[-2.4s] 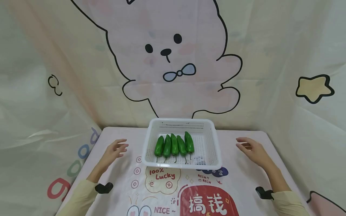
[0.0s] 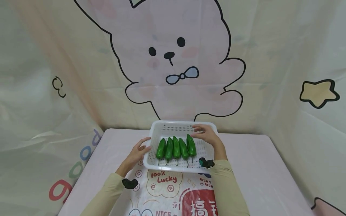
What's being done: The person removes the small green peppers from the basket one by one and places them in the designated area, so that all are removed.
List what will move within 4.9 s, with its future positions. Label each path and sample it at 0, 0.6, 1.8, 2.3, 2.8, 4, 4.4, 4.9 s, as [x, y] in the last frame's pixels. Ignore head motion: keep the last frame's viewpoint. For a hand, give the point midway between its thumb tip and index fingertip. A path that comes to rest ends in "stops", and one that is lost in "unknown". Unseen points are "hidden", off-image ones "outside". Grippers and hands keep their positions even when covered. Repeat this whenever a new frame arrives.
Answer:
small green pepper: [191, 146] [191, 146] [192, 146] [189, 140] [186, 135] [200, 132] [207, 131] [222, 131]
right hand: [195, 132] [192, 138] [190, 141] [189, 134] [188, 129] [201, 123] [209, 123] [225, 123]

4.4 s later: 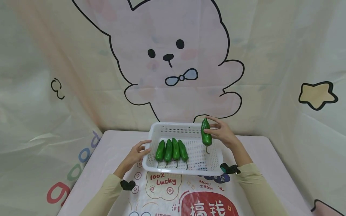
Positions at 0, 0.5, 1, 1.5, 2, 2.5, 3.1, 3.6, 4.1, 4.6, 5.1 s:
small green pepper: [207, 133] [221, 132] [230, 135] [232, 140] [230, 143] [228, 144] [226, 149] stops
right hand: [209, 124] [225, 124] [234, 126] [235, 133] [234, 137] [231, 139] [229, 143] [231, 143] [238, 141] [237, 138] [232, 132]

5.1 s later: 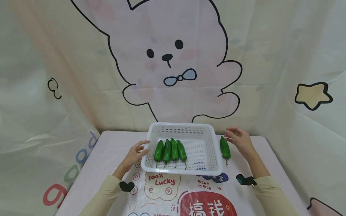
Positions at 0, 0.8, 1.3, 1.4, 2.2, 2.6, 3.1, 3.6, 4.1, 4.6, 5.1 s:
small green pepper: [182, 151] [182, 151] [182, 151] [182, 151] [182, 151] [182, 151] [182, 151] [181, 151] [182, 150] [182, 146] [180, 139]
right hand: [230, 132] [211, 123] [202, 124] [201, 125] [188, 133] [183, 138] [181, 141] [180, 146] [181, 144] [181, 139] [182, 132]

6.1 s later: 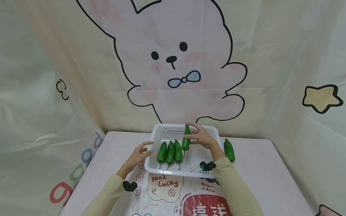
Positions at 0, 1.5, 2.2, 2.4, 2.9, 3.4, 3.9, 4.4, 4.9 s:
small green pepper: [186, 138] [210, 138] [229, 140] [234, 142] [241, 147] [243, 151] [240, 152] stops
right hand: [188, 131] [213, 129] [232, 131] [237, 133] [245, 139] [246, 144] [243, 144] stops

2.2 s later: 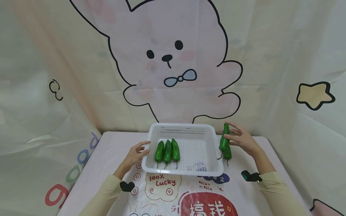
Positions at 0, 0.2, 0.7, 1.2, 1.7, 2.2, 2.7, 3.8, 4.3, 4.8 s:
small green pepper: [225, 138] [230, 140] [237, 145] [240, 149] [237, 150] stops
right hand: [228, 129] [234, 131] [241, 137] [242, 142] [239, 142] [238, 142] [236, 142] [241, 140] [232, 136] [221, 133]

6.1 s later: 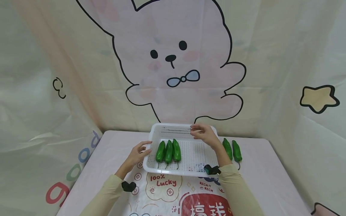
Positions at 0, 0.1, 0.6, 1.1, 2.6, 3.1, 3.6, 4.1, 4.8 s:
small green pepper: [177, 151] [177, 151] [177, 151] [177, 151] [177, 151] [177, 149] [176, 145] [175, 141] [181, 135]
right hand: [193, 131] [191, 132] [186, 135] [181, 138] [176, 146] [177, 143] [177, 138] [178, 133] [183, 127]

